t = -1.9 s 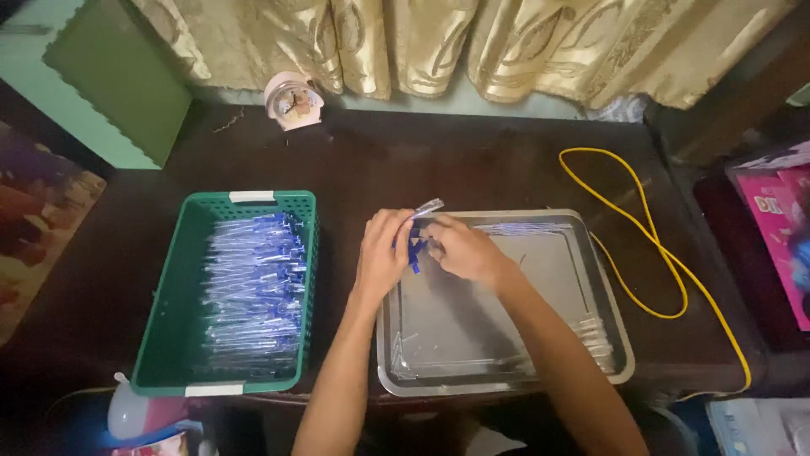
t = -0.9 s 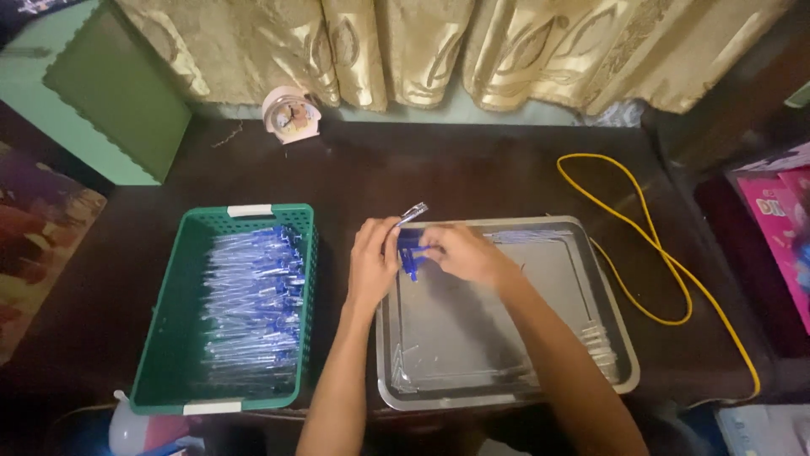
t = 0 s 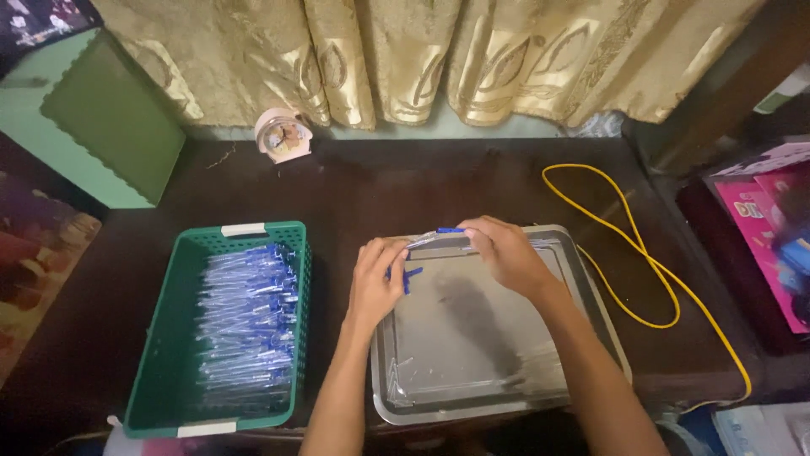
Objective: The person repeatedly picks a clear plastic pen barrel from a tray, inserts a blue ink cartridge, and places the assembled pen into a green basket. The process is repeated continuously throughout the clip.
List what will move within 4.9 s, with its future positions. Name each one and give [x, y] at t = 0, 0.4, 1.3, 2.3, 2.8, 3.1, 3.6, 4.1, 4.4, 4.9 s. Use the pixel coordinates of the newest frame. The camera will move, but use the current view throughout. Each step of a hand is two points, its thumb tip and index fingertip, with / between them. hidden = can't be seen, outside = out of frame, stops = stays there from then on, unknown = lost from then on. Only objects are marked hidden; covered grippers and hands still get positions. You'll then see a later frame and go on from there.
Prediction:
clear pen barrel: [416, 242] [415, 239] [424, 246] [428, 249] [425, 254] [304, 275] hidden hidden hidden hidden
blue pen insert: [451, 231] [450, 232] [439, 243] [445, 247] [443, 250] [327, 270] hidden hidden hidden hidden
left hand: [405, 251]/[411, 245] [405, 249]/[413, 243] [408, 258]/[420, 248] [416, 260]/[424, 251] [418, 263]/[418, 251] [295, 289]/[306, 283] [233, 285]/[237, 279] [484, 337]/[492, 325] [552, 332]/[546, 327] [550, 341]/[554, 339]
right hand: [472, 228]/[457, 227] [472, 230]/[462, 229] [451, 242]/[445, 239] [459, 243]/[455, 246] [465, 251]/[460, 244] [498, 271]/[491, 269] [522, 291]/[512, 286] [558, 304]/[547, 295] [578, 313]/[574, 313] [581, 324]/[577, 325]

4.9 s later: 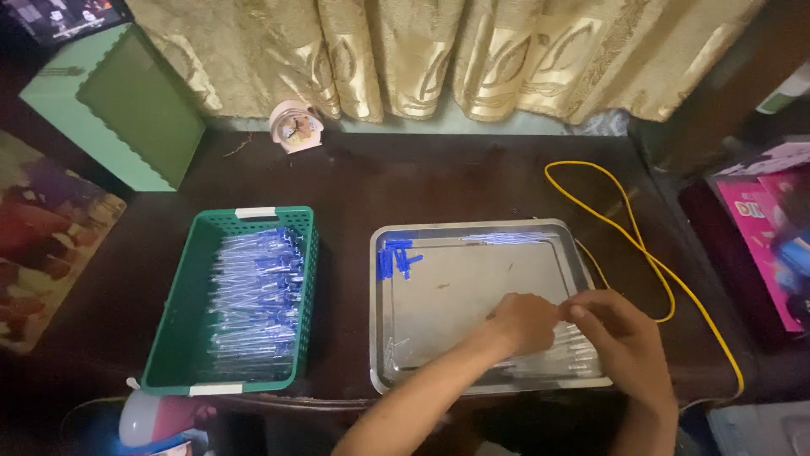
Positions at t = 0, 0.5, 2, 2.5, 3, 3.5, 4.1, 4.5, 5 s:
left hand: [546, 330]/[551, 329] [557, 335]/[561, 327] [424, 238]/[429, 224] [424, 238]/[431, 230] [422, 237]/[428, 227] [426, 236]/[433, 232] [432, 241]/[446, 231] [433, 242]/[448, 231] [427, 233]/[439, 221]
right hand: [573, 311]/[569, 312] [568, 304]/[564, 306] [410, 372]/[418, 366] [414, 354]/[414, 350] [420, 338]/[422, 342] [486, 234]/[481, 224] [487, 227]/[480, 217] [480, 230]/[472, 217] [511, 244]/[508, 235]

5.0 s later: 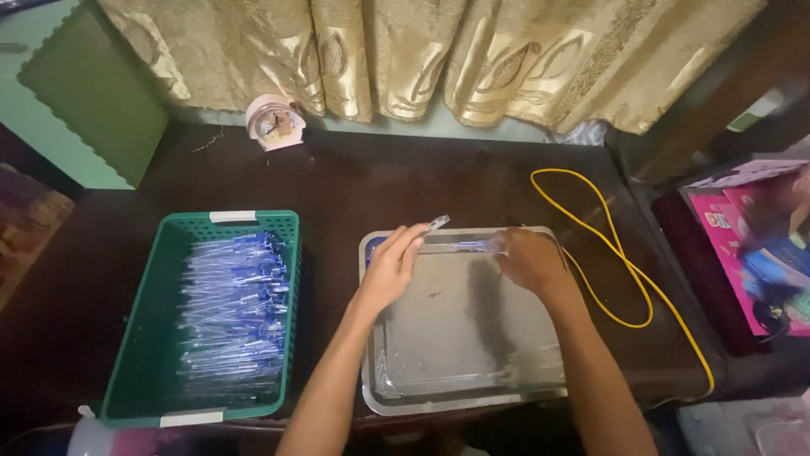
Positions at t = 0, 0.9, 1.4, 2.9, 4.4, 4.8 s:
clear pen barrel: [432, 227] [432, 230] [434, 238] [414, 220] [408, 222] [417, 227]
left hand: [419, 242]/[431, 229] [420, 244]/[431, 234] [422, 249]/[434, 241] [405, 235]/[413, 223] [395, 232]/[405, 225] [401, 238]/[413, 230]
right hand: [498, 251]/[494, 243] [512, 253]/[506, 247] [503, 234]/[492, 228] [438, 263]/[428, 257] [462, 215]/[456, 208] [464, 222]/[459, 214]

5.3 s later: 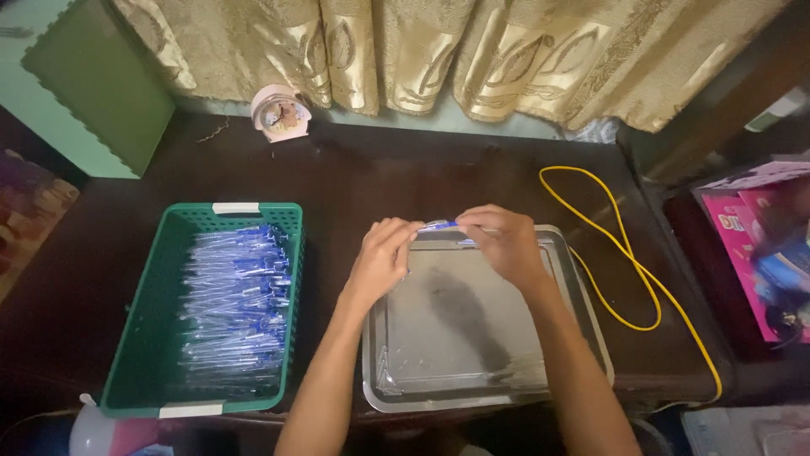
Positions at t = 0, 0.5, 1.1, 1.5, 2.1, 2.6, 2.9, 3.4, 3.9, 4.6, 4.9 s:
clear pen barrel: [428, 227] [433, 236] [444, 240] [442, 243] hidden hidden hidden hidden hidden hidden hidden
blue pen insert: [448, 225] [453, 235] [461, 240] [461, 243] hidden hidden hidden hidden hidden hidden hidden
left hand: [409, 237]/[424, 229] [418, 243]/[432, 236] [427, 246]/[444, 241] [434, 247]/[442, 243] [250, 313]/[253, 300] [239, 278]/[242, 273] [238, 279]/[239, 277] [474, 350]/[472, 342] [537, 351]/[530, 345] [516, 348]/[511, 345] [442, 288]/[460, 272]
right hand: [465, 225]/[457, 221] [464, 235]/[459, 219] [467, 246]/[460, 230] [469, 246]/[463, 233] [524, 298]/[518, 292] [508, 297]/[496, 285] [514, 289]/[503, 277] [525, 273]/[515, 267] [533, 278]/[524, 269] [518, 276]/[512, 266] [520, 276]/[513, 266]

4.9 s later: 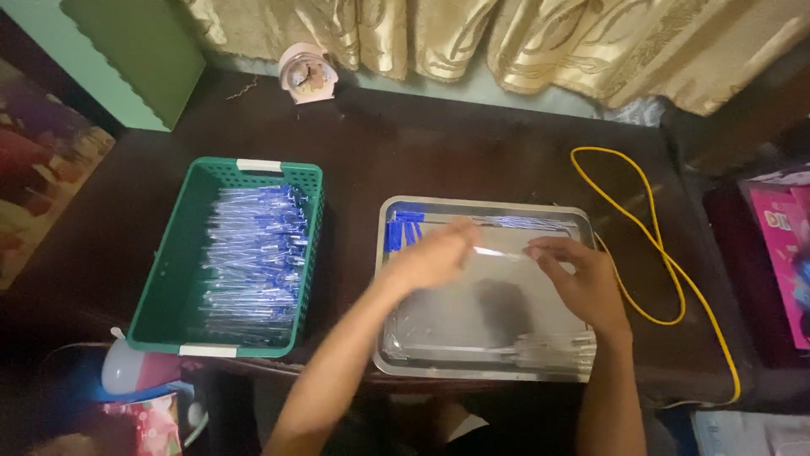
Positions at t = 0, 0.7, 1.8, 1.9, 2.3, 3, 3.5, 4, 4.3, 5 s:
clear pen barrel: [483, 251] [445, 201] [448, 211] [450, 213] [456, 220] [470, 231] [443, 205] [455, 212] stops
left hand: [456, 263]/[475, 249] [419, 217]/[436, 203] [432, 218]/[441, 211] [433, 218]/[441, 213] [437, 225]/[447, 220] [449, 234]/[458, 234] [435, 220]/[439, 212] [442, 223]/[448, 217] [440, 222]/[446, 217] [437, 222]/[440, 222]
right hand: [536, 256]/[531, 245] [400, 347]/[399, 329] [447, 298]/[441, 293] [459, 282]/[451, 275] [504, 249]/[494, 239] [508, 240]/[504, 229] [527, 241]/[530, 225] [540, 226]/[533, 219] [540, 226]/[537, 224] [558, 223]/[544, 209]

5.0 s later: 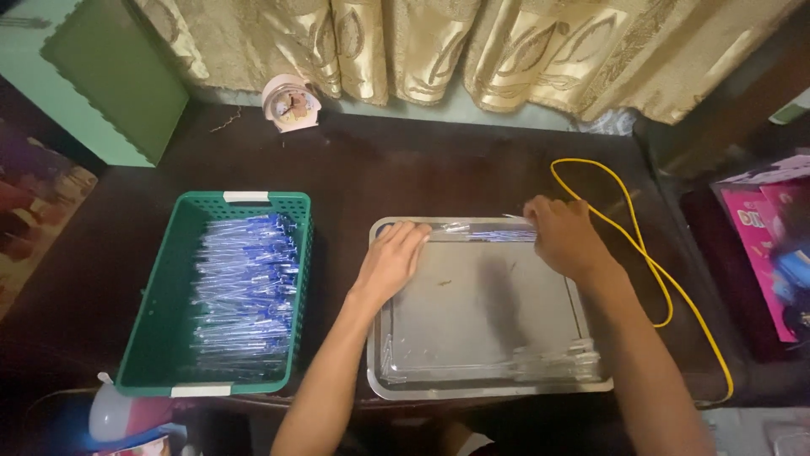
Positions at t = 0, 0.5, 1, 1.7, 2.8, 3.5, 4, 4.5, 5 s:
clear pen barrel: [442, 229] [444, 230] [445, 233] [422, 211] [431, 222] [431, 224] [434, 227] stops
thin ink refill: [518, 217] [488, 226] [463, 228] hidden hidden hidden hidden hidden hidden
blue pen insert: hidden hidden hidden [411, 255] [471, 219] [472, 223] [470, 226] [457, 228] [454, 231]
left hand: [426, 239]/[429, 238] [429, 240]/[431, 238] [435, 242]/[429, 249] [407, 227]/[410, 224] [416, 230]/[419, 231] [416, 233]/[417, 237] [414, 235]/[419, 239] [420, 236]/[426, 235] [427, 239]/[429, 231]
right hand: [545, 233]/[530, 219] [518, 234]/[506, 223] [470, 234]/[466, 223] [421, 271]/[424, 268] [477, 235]/[476, 223] [491, 231]/[486, 221] [489, 228]/[480, 221] [470, 229]/[466, 219] [483, 248]/[477, 235]

